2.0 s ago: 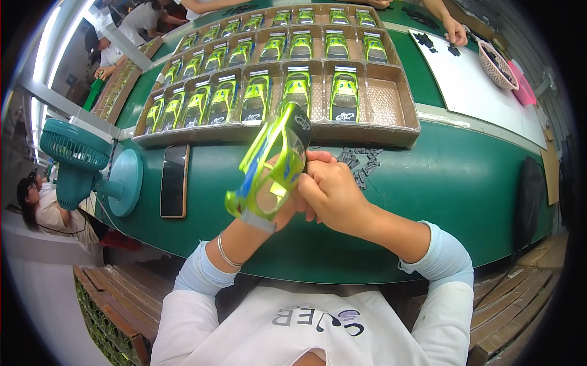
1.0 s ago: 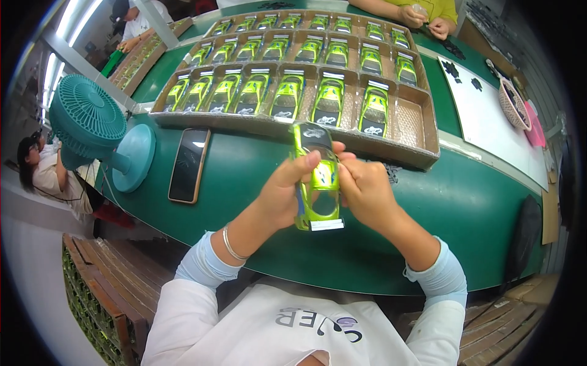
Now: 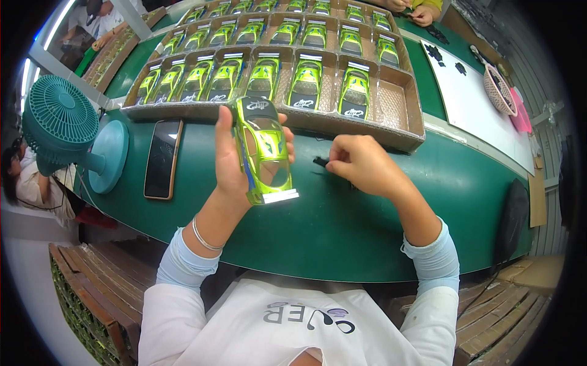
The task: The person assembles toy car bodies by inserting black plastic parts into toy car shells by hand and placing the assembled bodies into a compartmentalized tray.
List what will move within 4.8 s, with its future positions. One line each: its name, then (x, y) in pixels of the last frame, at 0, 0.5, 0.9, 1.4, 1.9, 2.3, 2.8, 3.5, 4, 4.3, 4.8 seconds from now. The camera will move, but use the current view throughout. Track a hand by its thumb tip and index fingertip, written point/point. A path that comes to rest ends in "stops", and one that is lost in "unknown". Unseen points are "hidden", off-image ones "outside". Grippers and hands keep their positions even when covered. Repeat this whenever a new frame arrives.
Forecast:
lime green toy car shell: (263, 151) (277, 165) (283, 145) (242, 110) (262, 123) (272, 127) (300, 151) (312, 163) (309, 162) (313, 164) (321, 170)
small black plastic part: (321, 162) (323, 150) (316, 182) (332, 152) (306, 174) (306, 174) hidden hidden hidden hidden hidden
small black plastic part: hidden hidden hidden hidden (371, 166) (384, 165) (381, 166) (325, 153) stops
left hand: (223, 110)/(282, 113) (252, 114)/(288, 133) (256, 112)/(290, 116) (231, 115)/(246, 85) (250, 120)/(269, 105) (262, 125)/(278, 111) (310, 169)/(310, 126) (344, 198)/(327, 141) (345, 196)/(327, 143) (347, 201)/(329, 147) (347, 209)/(324, 150)
right hand: (333, 166)/(338, 162) (324, 158)/(322, 157) (321, 188)/(324, 181) (342, 157)/(337, 149) (380, 169)/(372, 160) (386, 174)/(381, 164) (390, 177)/(378, 165) (338, 158)/(339, 152) (335, 159)/(336, 154) stops

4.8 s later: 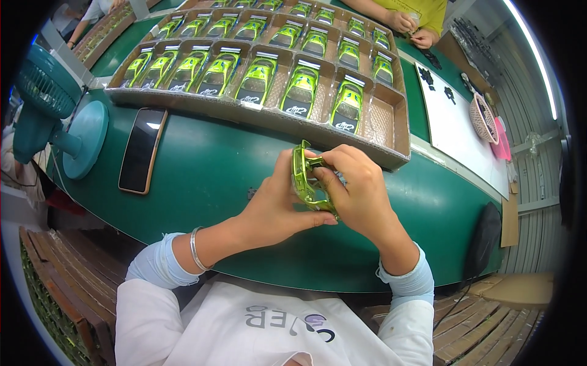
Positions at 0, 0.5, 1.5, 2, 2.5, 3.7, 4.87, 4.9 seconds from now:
lime green toy car shell: (310, 180) (307, 183) (308, 170) (305, 167) (311, 178) (296, 162) (340, 178) (342, 177)
small black plastic part: (316, 163) (323, 170) (323, 168) (342, 185) hidden hidden hidden hidden
left hand: (333, 221)/(315, 160) (327, 224)/(318, 160) (296, 166)/(316, 145) (274, 139)/(331, 160) (294, 156)/(318, 147) (269, 131)/(326, 153) (308, 202)/(322, 149) (303, 193)/(321, 149)
right hand: (321, 172)/(328, 167) (323, 182)/(333, 178) (332, 161)/(313, 174) (358, 161)/(343, 185) (324, 174)/(320, 191) (320, 178)/(324, 186) (327, 164)/(309, 173) (329, 163)/(310, 173)

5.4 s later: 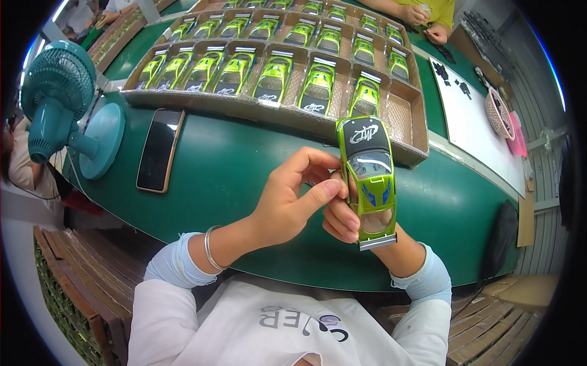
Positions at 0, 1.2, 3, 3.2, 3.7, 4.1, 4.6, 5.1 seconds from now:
lime green toy car shell: (369, 181) (358, 190) (363, 162) (428, 124) (401, 132) (408, 120) stops
lime green toy car shell: (365, 96) (365, 96) (365, 96) (365, 96) (365, 96) (362, 105) (337, 160) (275, 118)
left hand: (333, 185)/(336, 167) (325, 166)/(338, 158) (320, 164)/(336, 137) (318, 159)/(335, 144) (324, 171)/(339, 170) (325, 166)/(334, 167) (278, 126)/(328, 117) (237, 102)/(273, 86)
right hand: (384, 175)/(343, 195) (356, 182)/(331, 191) (376, 153)/(359, 159) (421, 115)/(410, 110) (395, 103)/(392, 93) (370, 103)/(356, 93) (380, 140)/(321, 142) (313, 185)/(322, 174)

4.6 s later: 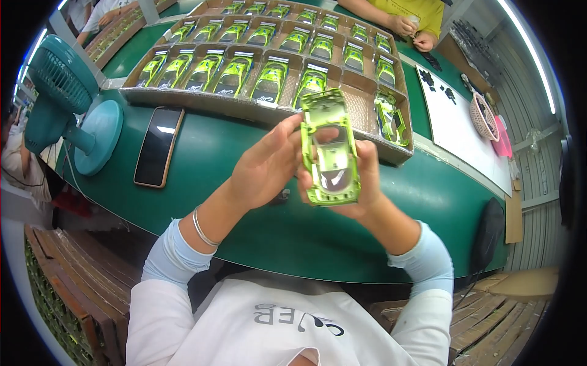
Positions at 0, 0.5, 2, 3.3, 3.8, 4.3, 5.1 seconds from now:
lime green toy car shell: (330, 148) (275, 113) (328, 172) (314, 144) (323, 156) (298, 179) (318, 142)
small black plastic part: hidden (298, 174) (321, 180) hidden hidden (305, 197) hidden
left hand: (277, 121)/(319, 117) (239, 99)/(271, 87) (322, 191)/(331, 156) (332, 187)/(314, 115) (339, 200)/(322, 123) (319, 193)/(319, 138) (329, 194)/(303, 126)
right hand: (367, 136)/(313, 137) (304, 182)/(312, 172) (324, 171)/(323, 175) (327, 170)/(323, 171) (325, 190)/(330, 181) (314, 198)/(320, 177) (333, 167)/(313, 168)

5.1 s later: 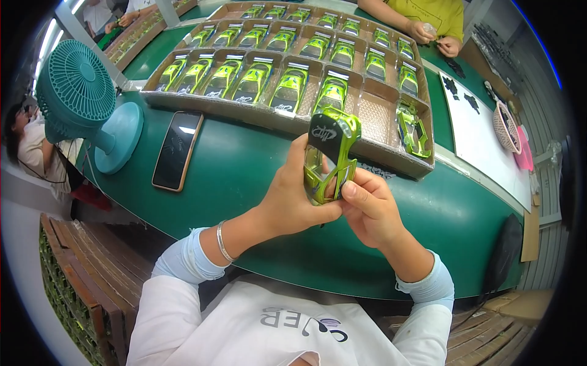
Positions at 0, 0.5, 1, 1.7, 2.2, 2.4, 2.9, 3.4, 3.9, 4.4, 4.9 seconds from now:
lime green toy car shell: (330, 157) (330, 165) (328, 161) (331, 151) (330, 161) (312, 183) (301, 179) (308, 153) (304, 144) (315, 137) (315, 157)
small black plastic part: hidden hidden hidden hidden hidden hidden (335, 174) (340, 160) (334, 158) hidden hidden
left hand: (344, 207)/(320, 136) (352, 203)/(321, 145) (351, 204)/(317, 140) (330, 188)/(313, 123) (312, 179)/(334, 156) (324, 166)/(356, 169) (317, 159)/(345, 165) (332, 158)/(352, 157) (331, 150)/(345, 155) (332, 152)/(336, 171) (343, 173)/(342, 184)
right hand: (347, 182)/(327, 181) (356, 173)/(333, 168) (349, 171)/(327, 177) (344, 175)/(352, 172) (348, 164)/(346, 185) (329, 185)/(325, 200) (328, 190)/(332, 200) (334, 172)/(334, 187) (328, 171)/(330, 181) (345, 157)/(343, 178) (342, 164)/(336, 179)

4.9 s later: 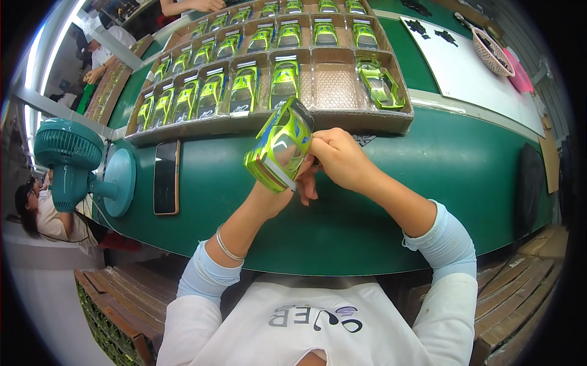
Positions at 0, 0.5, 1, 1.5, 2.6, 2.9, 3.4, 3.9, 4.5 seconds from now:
lime green toy car shell: (280, 145) (270, 139) (282, 148) (276, 159) (278, 166) (283, 168) (270, 163) (287, 160) (311, 118)
small black plastic part: hidden hidden hidden (306, 144) (307, 146) (310, 146) (303, 145) (306, 149) (310, 154)
left hand: (310, 153)/(316, 164) (306, 150)/(317, 161) (233, 123)/(298, 127) (248, 124)/(292, 118) (248, 137)/(301, 124) (248, 137)/(302, 129) (238, 129)/(290, 120) (254, 129)/(302, 121) (292, 146)/(315, 149)
right hand: (309, 144)/(310, 160) (308, 139)/(307, 164) (310, 150)/(322, 163) (307, 159)/(323, 160) (307, 156)/(315, 159) (309, 157)/(320, 162) (303, 162)/(316, 161) (308, 150)/(308, 166) (314, 145)/(307, 170)

